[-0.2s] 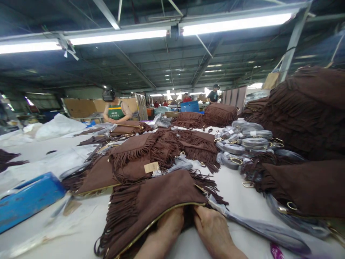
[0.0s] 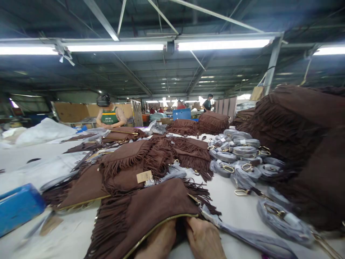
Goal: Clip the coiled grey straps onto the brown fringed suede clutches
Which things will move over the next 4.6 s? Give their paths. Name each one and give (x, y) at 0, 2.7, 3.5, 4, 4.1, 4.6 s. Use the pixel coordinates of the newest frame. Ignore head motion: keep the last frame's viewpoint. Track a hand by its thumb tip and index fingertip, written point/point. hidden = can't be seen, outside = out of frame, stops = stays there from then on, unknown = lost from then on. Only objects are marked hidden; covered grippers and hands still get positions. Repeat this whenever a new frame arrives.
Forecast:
brown fringed suede clutch: (154, 214) (157, 217) (159, 220) stops
coiled grey strap with gold clasps: hidden (169, 206) (138, 227) (143, 228) (138, 225) (140, 227)
left hand: (172, 218)/(182, 207) (165, 223)/(175, 216) (130, 240)/(141, 243) (136, 232)/(157, 212) (131, 211)/(140, 203) (136, 214)/(144, 209)
right hand: (195, 226)/(187, 227) (169, 249)/(167, 246) (174, 243)/outside (173, 244)/(181, 258) (174, 243)/(181, 258) (173, 247)/outside

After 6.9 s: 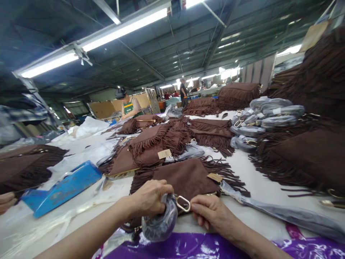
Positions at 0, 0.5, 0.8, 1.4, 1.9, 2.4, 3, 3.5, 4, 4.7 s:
coiled grey strap with gold clasps: (160, 218) (165, 221) (172, 229) (160, 218) (168, 218) (170, 220) (169, 221) (169, 221) (170, 216) (169, 212)
left hand: (163, 205)/(167, 203) (166, 204)/(173, 202) (178, 209)/(191, 206) (196, 214)/(202, 207) (203, 196)/(209, 197) (205, 190)/(208, 193) (201, 195)/(205, 196) (203, 195)/(206, 199) (201, 198)/(206, 202) (200, 197)/(207, 203)
right hand: (190, 205)/(191, 214) (195, 222)/(185, 214) (189, 208)/(190, 215) (198, 199)/(199, 208) (211, 197)/(202, 199) (211, 180)/(213, 182) (206, 187)/(210, 189) (205, 192)/(210, 193) (205, 195)/(209, 199) (207, 196)/(210, 199)

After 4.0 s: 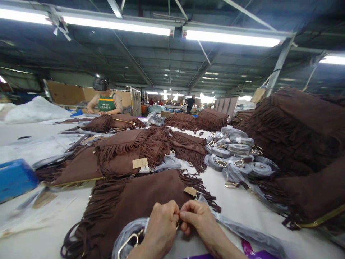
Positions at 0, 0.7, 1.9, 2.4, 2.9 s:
brown fringed suede clutch: (144, 201) (147, 198) (138, 208) (146, 204) (140, 203)
coiled grey strap with gold clasps: (132, 242) (133, 236) outside outside (159, 241)
left hand: (172, 216)/(176, 221) (171, 215)/(178, 222) (134, 249)/(141, 233) (136, 204)/(139, 209) (131, 206)/(134, 205)
right hand: (178, 213)/(181, 217) (179, 214)/(181, 218) (180, 242)/(174, 231) (175, 247)/(169, 238) (169, 234)/(163, 214)

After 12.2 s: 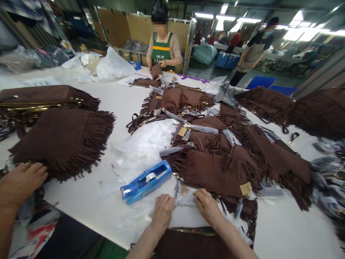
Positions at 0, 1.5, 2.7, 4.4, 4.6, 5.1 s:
brown fringed suede clutch: (186, 245) (186, 245) (186, 245) (169, 239) (166, 246) (163, 252)
thin clear plastic tag fastener: hidden (196, 188) outside hidden hidden hidden
left hand: (172, 205)/(173, 205) (166, 199)/(168, 204) outside/(228, 251) outside outside outside
right hand: (197, 199)/(192, 196) (211, 181)/(211, 188) outside outside outside outside

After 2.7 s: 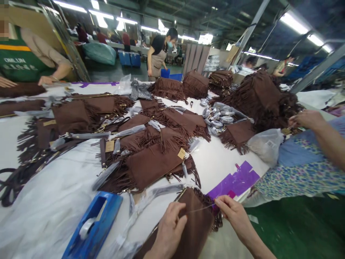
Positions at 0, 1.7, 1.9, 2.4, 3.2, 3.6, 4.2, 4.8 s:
brown fringed suede clutch: (186, 227) (165, 246) (165, 255) outside outside outside outside outside
left hand: (185, 217)/(186, 207) (180, 244)/(188, 238) (190, 251)/(191, 251) (196, 234)/(195, 231) (189, 220)/(185, 228) (184, 220)/(186, 223) (186, 215)/(185, 219) (186, 223)/(187, 224)
right hand: (215, 199)/(219, 209) (202, 204)/(198, 211) (207, 209)/(200, 215) (213, 218)/(205, 224) (211, 223)/(204, 229) (209, 222)/(203, 229) (204, 224)/(202, 229) (206, 220)/(202, 226)

